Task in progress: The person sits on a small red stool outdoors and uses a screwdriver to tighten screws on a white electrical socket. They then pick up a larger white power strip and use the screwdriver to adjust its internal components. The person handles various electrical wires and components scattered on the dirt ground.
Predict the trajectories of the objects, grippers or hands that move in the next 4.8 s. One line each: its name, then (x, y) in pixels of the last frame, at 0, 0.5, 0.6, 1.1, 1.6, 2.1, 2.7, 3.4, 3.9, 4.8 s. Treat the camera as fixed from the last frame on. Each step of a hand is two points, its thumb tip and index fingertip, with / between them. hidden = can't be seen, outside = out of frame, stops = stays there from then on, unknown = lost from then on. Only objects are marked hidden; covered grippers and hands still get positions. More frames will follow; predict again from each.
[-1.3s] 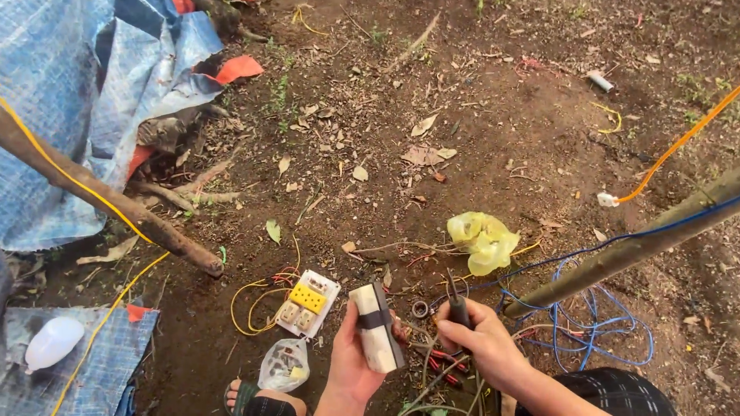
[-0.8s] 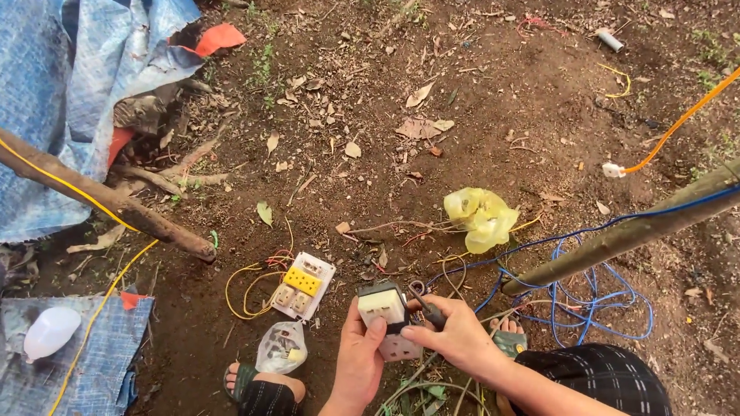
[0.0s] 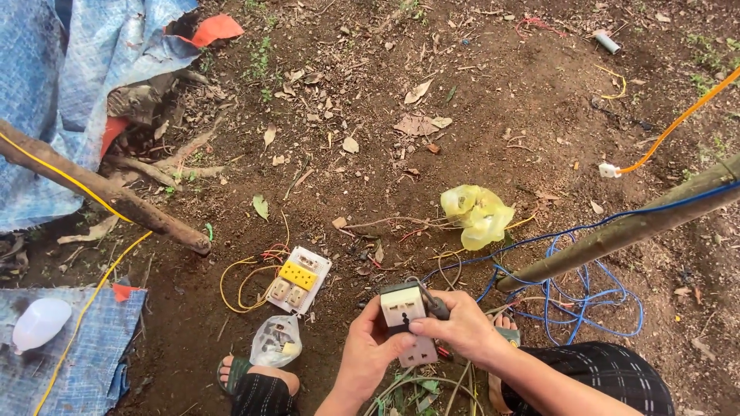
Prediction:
white power strip with black tape: (408, 325) (397, 313) (379, 311) (372, 315) (403, 325) (409, 330) (401, 325) (379, 313) stops
black-handled screwdriver: (436, 305) (439, 292) (441, 290) (435, 309) (437, 298) (441, 296) (430, 298) (415, 328) (415, 328) (417, 335)
left hand: (415, 335)/(407, 297) (379, 306)/(393, 294) (359, 293)/(386, 290) (352, 292)/(384, 289) (390, 315)/(399, 297) (396, 335)/(398, 300) (400, 330)/(394, 299) (376, 313)/(369, 295) (374, 312)/(369, 295) (363, 312)/(372, 298)
right hand: (409, 327)/(405, 316) (419, 303)/(417, 304) (422, 300)/(408, 289) (411, 325)/(431, 327) (410, 309)/(412, 312) (418, 306)/(421, 313) (416, 308)/(412, 312) (394, 341)/(399, 348) (394, 344)/(390, 342) (393, 356)/(402, 345)

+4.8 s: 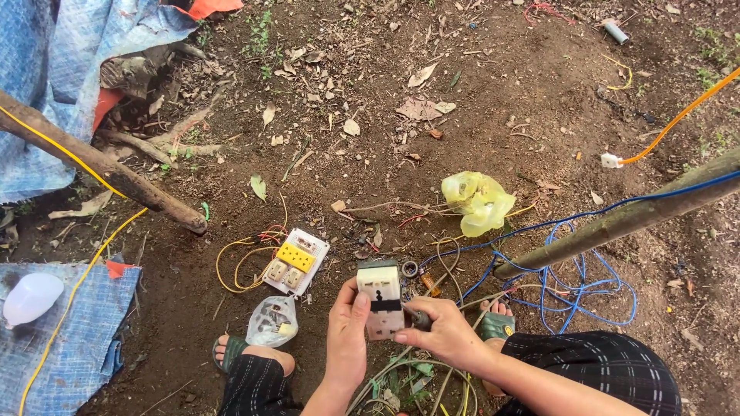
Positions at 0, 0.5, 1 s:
white power strip with black tape: (380, 300) (343, 307) (341, 290)
black-handled screwdriver: (419, 319) (460, 297) (615, 253)
left hand: (366, 294)/(374, 281) (323, 283)/(358, 284) (314, 274)/(332, 267)
right hand: (394, 338)/(402, 328) (430, 300)/(420, 291) (571, 238)/(567, 219)

